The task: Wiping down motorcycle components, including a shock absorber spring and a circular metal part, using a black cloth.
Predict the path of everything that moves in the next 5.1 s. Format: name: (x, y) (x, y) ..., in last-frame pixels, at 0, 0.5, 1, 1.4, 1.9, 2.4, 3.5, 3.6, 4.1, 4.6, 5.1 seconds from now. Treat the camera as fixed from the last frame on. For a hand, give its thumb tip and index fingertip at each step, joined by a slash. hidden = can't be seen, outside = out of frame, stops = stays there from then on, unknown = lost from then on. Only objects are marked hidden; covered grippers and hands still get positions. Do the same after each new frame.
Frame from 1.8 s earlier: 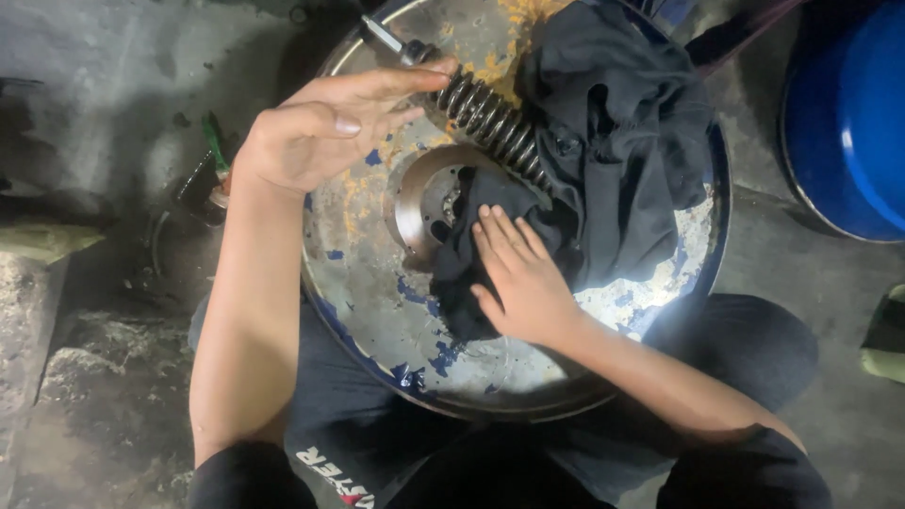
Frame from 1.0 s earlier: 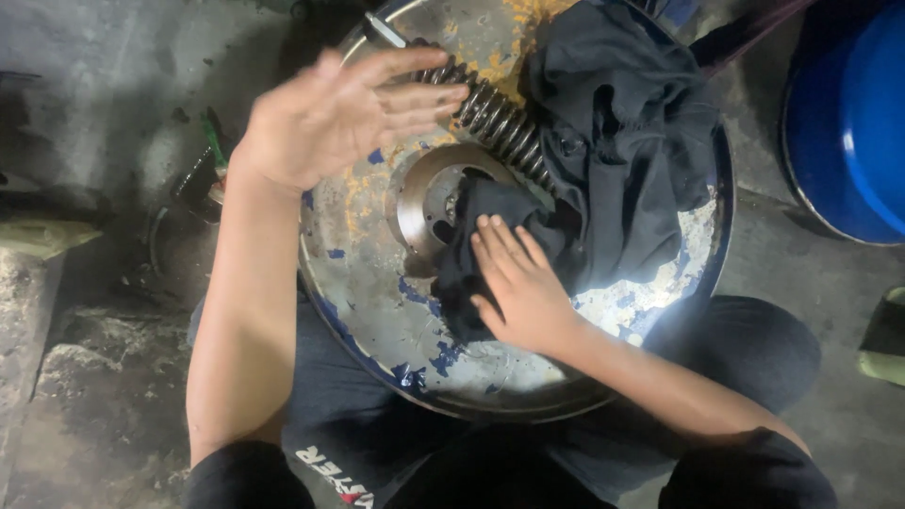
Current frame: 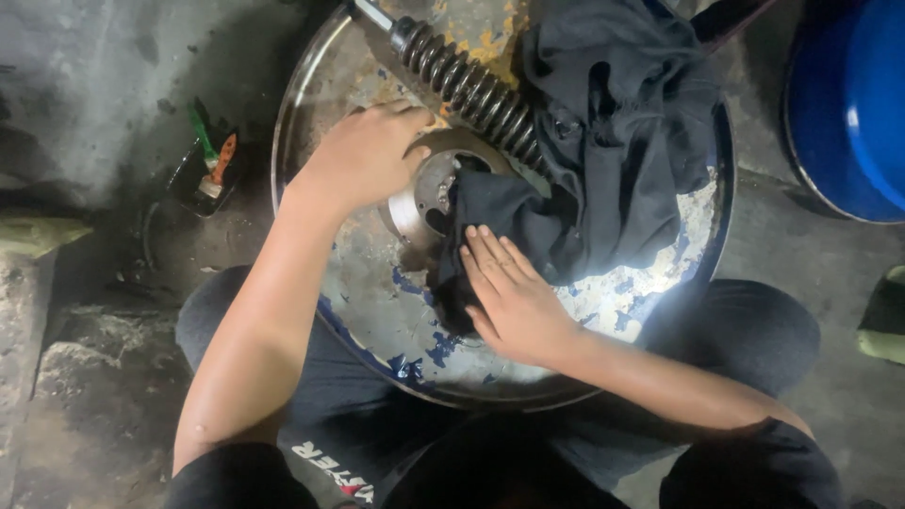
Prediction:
left hand: (420, 150)/(430, 125) (423, 149)/(430, 128) (419, 149)/(425, 135) (420, 152)/(431, 130) (440, 260)/(454, 249) (437, 278)/(453, 259) (442, 269)/(450, 263) stops
right hand: (466, 309)/(461, 252) (518, 248)/(474, 231) (534, 227)/(495, 210) (524, 220)/(488, 195) stops

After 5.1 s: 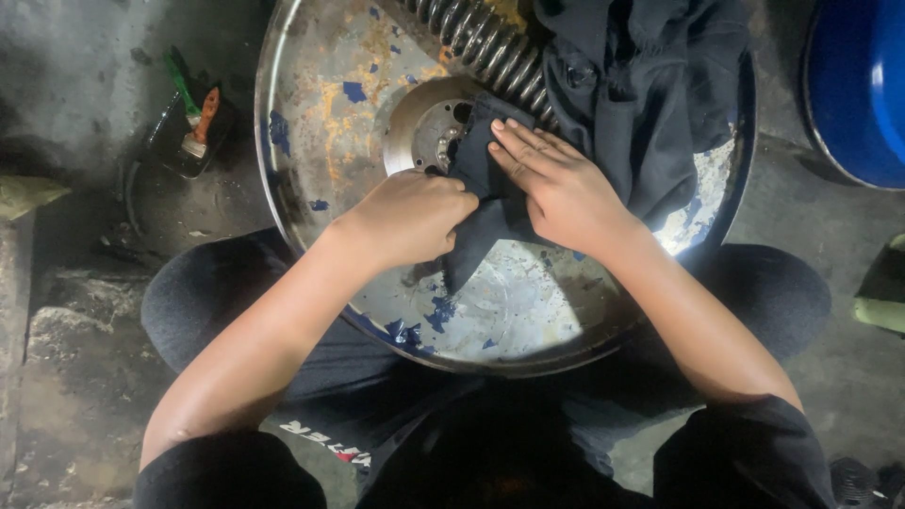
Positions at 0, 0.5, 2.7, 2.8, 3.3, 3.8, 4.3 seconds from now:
left hand: (446, 228)/(453, 220) (443, 226)/(454, 217) outside outside outside (284, 24)/outside (288, 15)/outside
right hand: (531, 183)/(491, 151) (531, 180)/(489, 148) (513, 214)/(478, 174) (512, 215)/(478, 175) (505, 228)/(472, 185) (506, 223)/(479, 173) (530, 205)/(500, 148)

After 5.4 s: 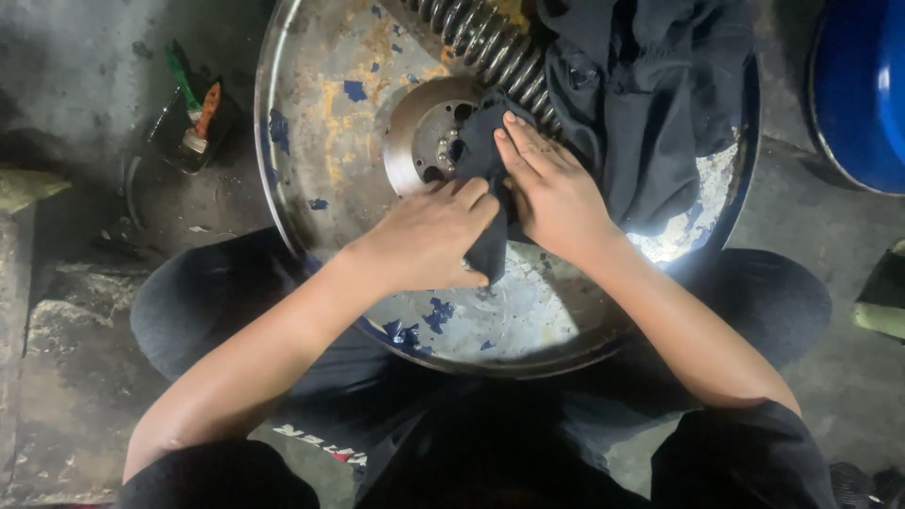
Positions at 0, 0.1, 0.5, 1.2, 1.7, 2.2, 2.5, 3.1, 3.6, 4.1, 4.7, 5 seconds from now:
left hand: (482, 276)/(484, 217) (481, 267)/(489, 211) (483, 256)/(496, 231) (480, 252)/(486, 244) (444, 238)/(450, 238) (314, 56)/(318, 51) outside outside (317, 5)/outside (336, 32)/(324, 16) (398, 85)/(401, 50) (393, 77)/(393, 36)
right hand: (510, 177)/(495, 133) (510, 177)/(496, 133) (509, 178)/(496, 133) (509, 176)/(496, 133) (511, 177)/(497, 134) (510, 175)/(500, 132) (510, 177)/(500, 132) (506, 184)/(499, 132) (482, 224)/(483, 160) (470, 257)/(462, 201) (454, 220)/(445, 152) (422, 219)/(415, 156)

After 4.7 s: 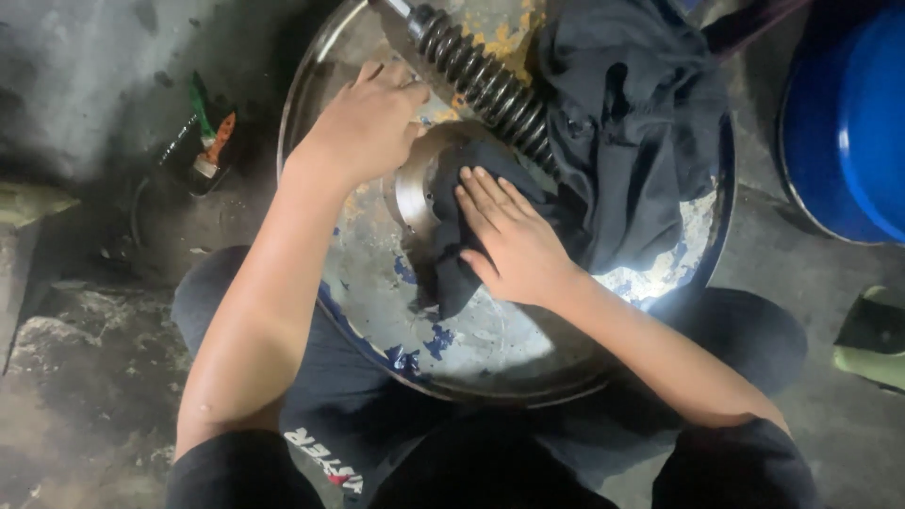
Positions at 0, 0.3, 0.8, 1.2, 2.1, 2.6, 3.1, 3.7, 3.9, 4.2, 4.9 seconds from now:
left hand: (418, 131)/(421, 101) (413, 124)/(415, 89) (412, 128)/(422, 119) (459, 149)/(466, 129) (449, 181)/(424, 147) (510, 200)/(503, 160) (530, 217)/(550, 183) (548, 256)/(555, 211) (541, 239)/(549, 220) (543, 235)/(544, 229) (537, 232)/(535, 227)
right hand: (462, 253)/(456, 192) (433, 251)/(429, 193) (421, 255)/(399, 212) (487, 297)/(470, 260) (507, 314)/(480, 303) (553, 246)/(572, 216) (560, 234)/(568, 232) (591, 224)/(582, 232) (589, 226)/(579, 237) (579, 228)/(574, 242) (571, 230)/(568, 239)

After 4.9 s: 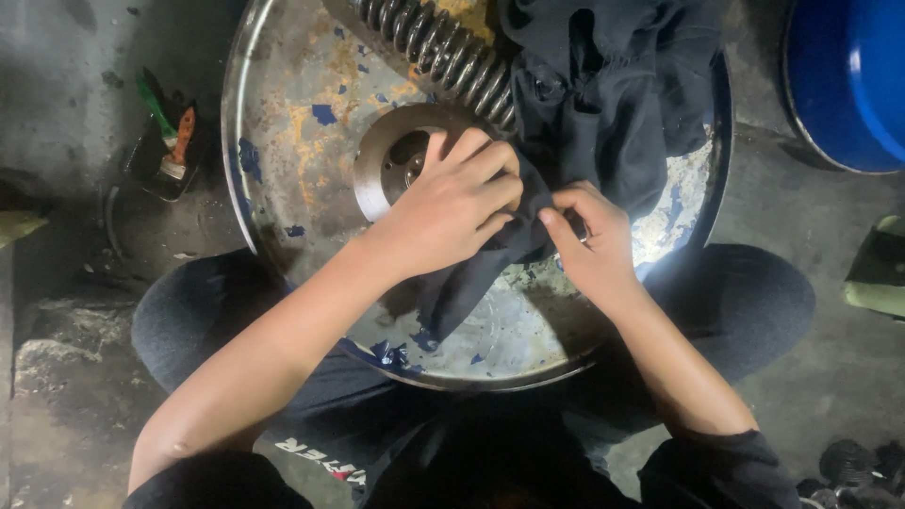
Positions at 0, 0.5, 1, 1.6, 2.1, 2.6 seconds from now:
left hand: (508, 215)/(504, 211) (509, 208)/(519, 189) (516, 193)/(507, 198) (511, 189)/(488, 198) (508, 188)/(489, 191) (503, 188)/(494, 186)
right hand: (546, 208)/(545, 217) (554, 206)/(554, 222) (524, 235)/(546, 212) (538, 219)/(551, 234) (539, 213)/(552, 225) (545, 207)/(550, 224)

